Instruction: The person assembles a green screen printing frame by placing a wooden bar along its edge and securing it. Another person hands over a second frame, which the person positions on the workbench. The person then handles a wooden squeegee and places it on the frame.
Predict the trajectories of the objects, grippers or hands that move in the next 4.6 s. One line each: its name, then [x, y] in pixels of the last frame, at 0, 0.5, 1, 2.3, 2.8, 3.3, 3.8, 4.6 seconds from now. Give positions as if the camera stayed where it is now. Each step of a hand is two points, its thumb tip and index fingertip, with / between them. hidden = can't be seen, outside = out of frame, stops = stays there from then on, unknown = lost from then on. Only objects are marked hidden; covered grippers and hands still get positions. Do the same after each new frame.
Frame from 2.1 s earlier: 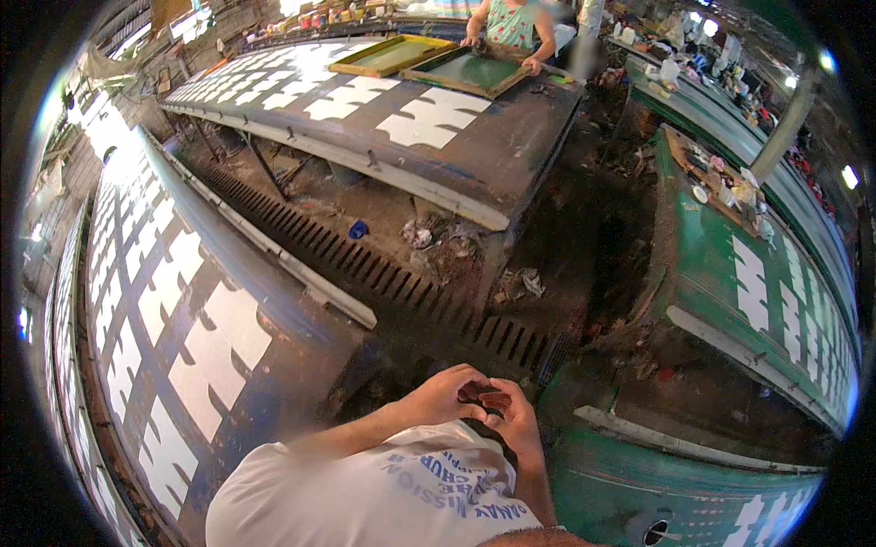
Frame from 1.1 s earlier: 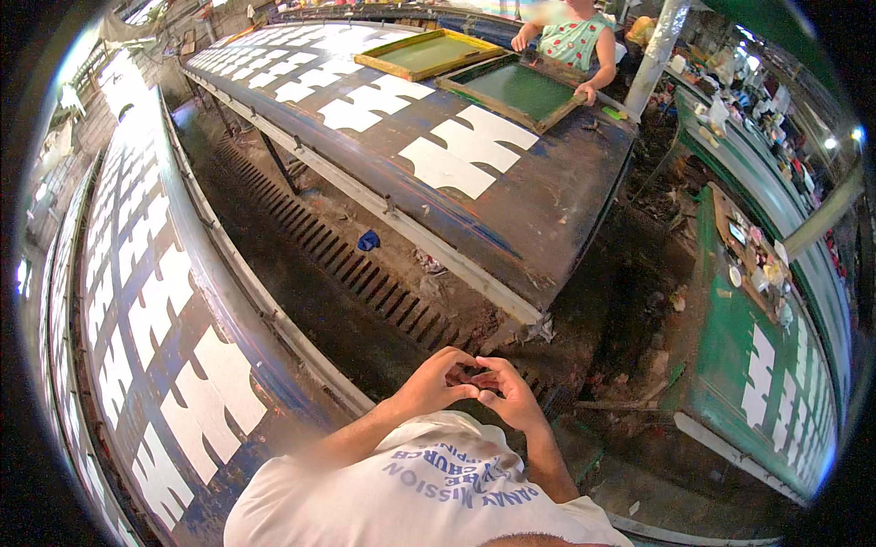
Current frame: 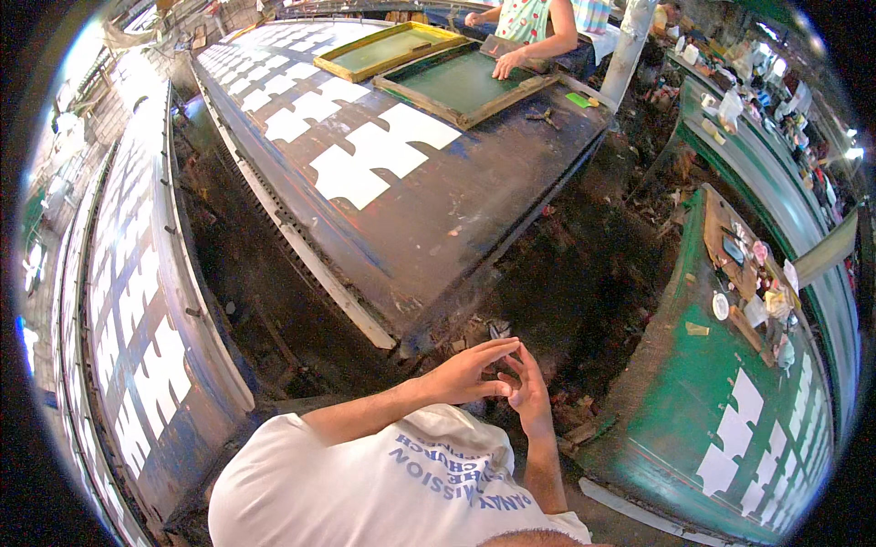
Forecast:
left hand: [509, 398]/[515, 342] [553, 378]/[560, 325] [585, 284]/[587, 238] [594, 163]/[576, 143] [640, 173]/[620, 151] [637, 163]/[619, 143] [606, 128]/[592, 117] [576, 119]/[563, 112]
right hand: [508, 394]/[519, 345] [556, 375]/[564, 328] [612, 264]/[590, 241] [604, 149]/[578, 147] [647, 153]/[619, 154] [643, 144]/[618, 146] [615, 114]/[594, 121] [582, 108]/[565, 116]

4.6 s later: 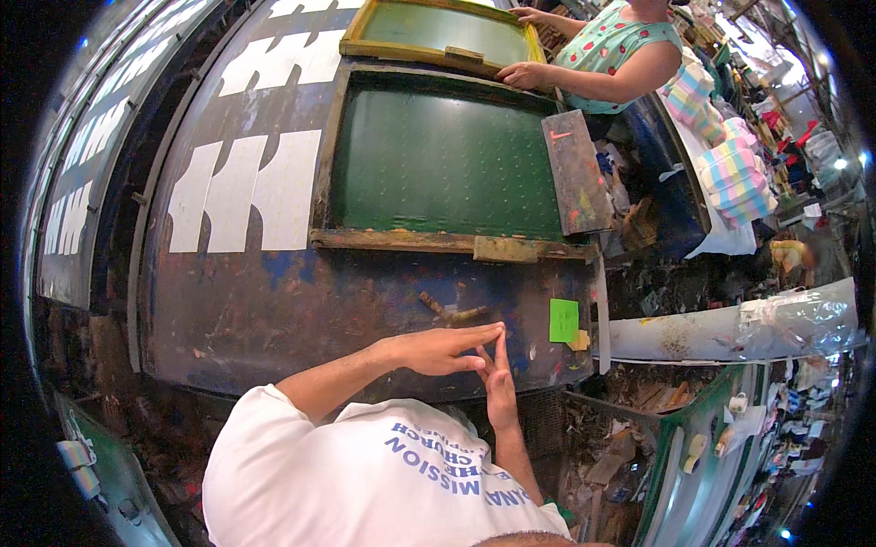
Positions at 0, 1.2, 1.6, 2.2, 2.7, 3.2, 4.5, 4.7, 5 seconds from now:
left hand: [482, 368]/[499, 329] [542, 408]/[538, 366] [548, 417]/[541, 377] [547, 417]/[539, 376] [546, 415]/[540, 373] [535, 403]/[531, 360] [476, 393]/[475, 381] [484, 407]/[482, 398] [486, 422]/[485, 418]
right hand: [505, 370]/[503, 333] [521, 407]/[537, 367] [531, 415]/[541, 374] [526, 414]/[538, 371] [529, 412]/[541, 370] [525, 395]/[535, 357] [493, 372]/[481, 359] [491, 401]/[480, 391] [500, 430]/[492, 422]

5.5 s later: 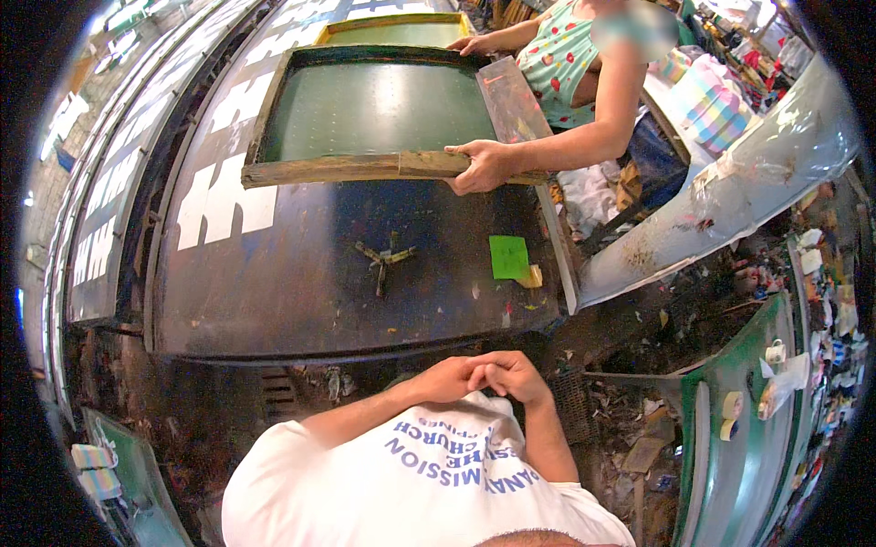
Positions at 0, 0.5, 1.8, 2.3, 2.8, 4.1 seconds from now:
left hand: [486, 379]/[494, 367] [514, 248]/[489, 208] [520, 361]/[518, 361] [529, 335]/[526, 334] [499, 306]/[499, 302] [375, 183]/[353, 175]
right hand: [484, 366]/[467, 362] [526, 376]/[510, 370] [533, 391]/[520, 386] [528, 369]/[516, 358] [502, 341]/[493, 331] [446, 292]/[439, 285]

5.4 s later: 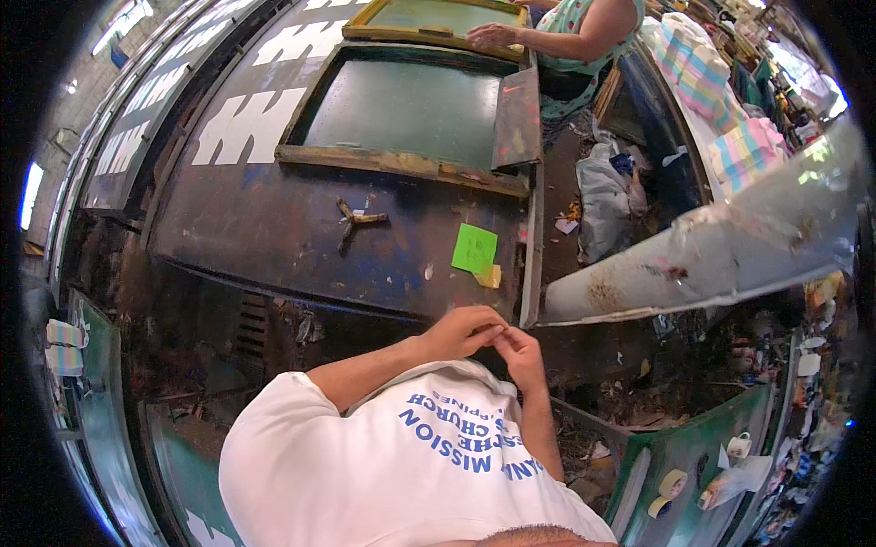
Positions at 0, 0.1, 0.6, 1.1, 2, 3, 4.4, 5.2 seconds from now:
yellow screen printing frame: [438, 18] [438, 18] [438, 18] [438, 18] [438, 18] [438, 18] [445, 79] [463, 102]
left hand: [494, 333]/[500, 326] [522, 350]/[528, 343] [544, 388]/[545, 381] [580, 377]/[584, 374] [604, 341]/[604, 327] [657, 272]/[642, 259] [584, 100]/[522, 124] [553, 102]/[495, 122]
right hand: [493, 337]/[486, 332] [530, 343]/[518, 346] [569, 359]/[559, 355] [608, 340]/[603, 332] [626, 311]/[605, 305] [681, 266]/[669, 258] [678, 234]/[667, 225] [650, 193]/[640, 186]

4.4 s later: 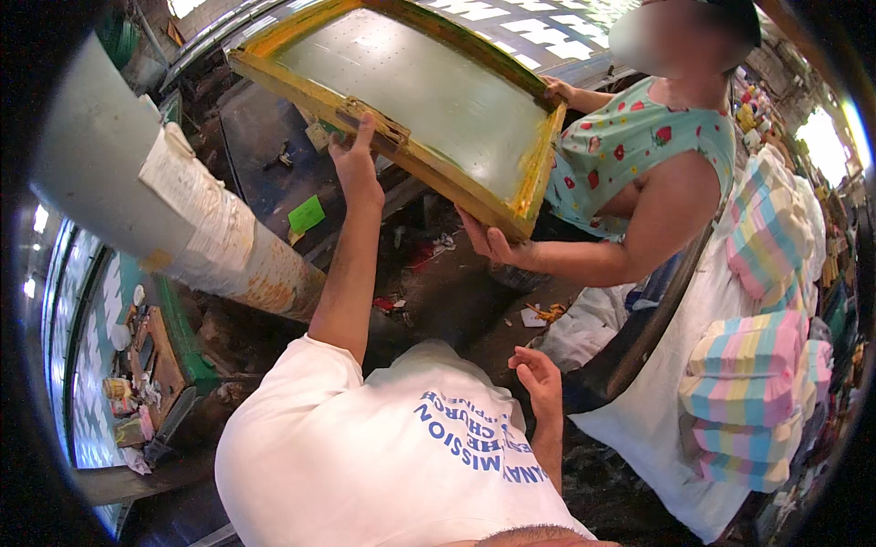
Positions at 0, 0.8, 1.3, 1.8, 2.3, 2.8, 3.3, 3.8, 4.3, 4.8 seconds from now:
yellow screen printing frame: [411, 98] [428, 120] [419, 92] [391, 87] [389, 75] [284, 176] [228, 496] outside [234, 478] [270, 432]
left hand: [365, 118]/[340, 132] [390, 124]/[359, 132] [376, 119]/[327, 111] [358, 126]/[284, 98] [407, 223]/[247, 172] [403, 478]/[251, 439] outside outside outside outside
right hand: [518, 368]/[517, 350] [485, 283]/[482, 269] [559, 229]/[562, 219] [502, 230]/[515, 207] [483, 260]/[491, 225] [493, 348]/[493, 299] [488, 369]/[479, 364] [436, 376]/[431, 351] [418, 390]/[409, 358] [421, 377]/[416, 364]

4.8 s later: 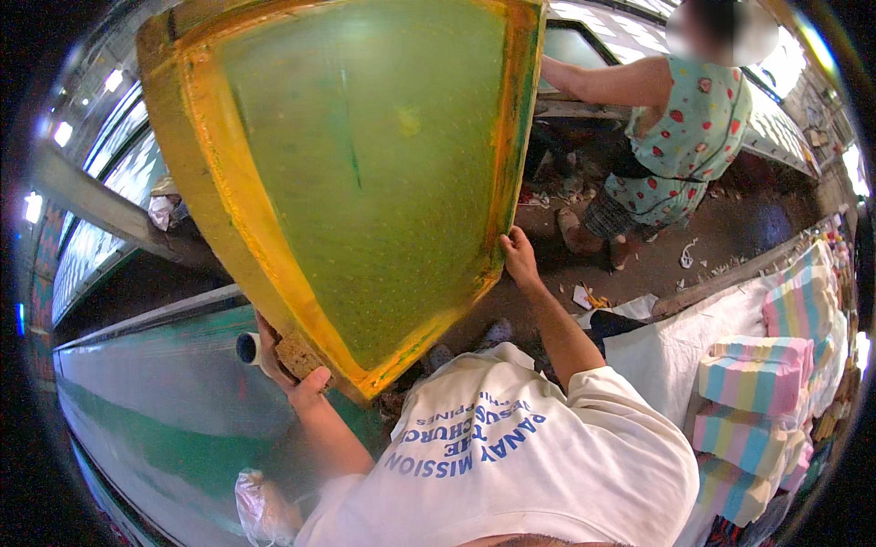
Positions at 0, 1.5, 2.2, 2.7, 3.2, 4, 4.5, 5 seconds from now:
yellow screen printing frame: [370, 178] [612, 96] [573, 54] [554, 66] [551, 74] [546, 69] [543, 85] [545, 75]
wooden squeegee with a red mark: [501, 113] [501, 113] [501, 113] [501, 113] [501, 113] [501, 113] [486, 102] [477, 120]
left hand: [319, 369]/[261, 300] [639, 12]/outside [508, 10]/[483, 2] [485, 40]/[472, 37] [484, 59]/[477, 59] [490, 59]/[473, 55] [491, 107]/[481, 107] [480, 135]/[481, 150]
right hand: [501, 234]/[500, 227] [631, 155]/[628, 165] [638, 58]/[643, 66] [609, 72]/[615, 76] [603, 82]/[608, 84] [605, 84]/[610, 86] [619, 102]/[622, 105] [617, 91]/[620, 89]

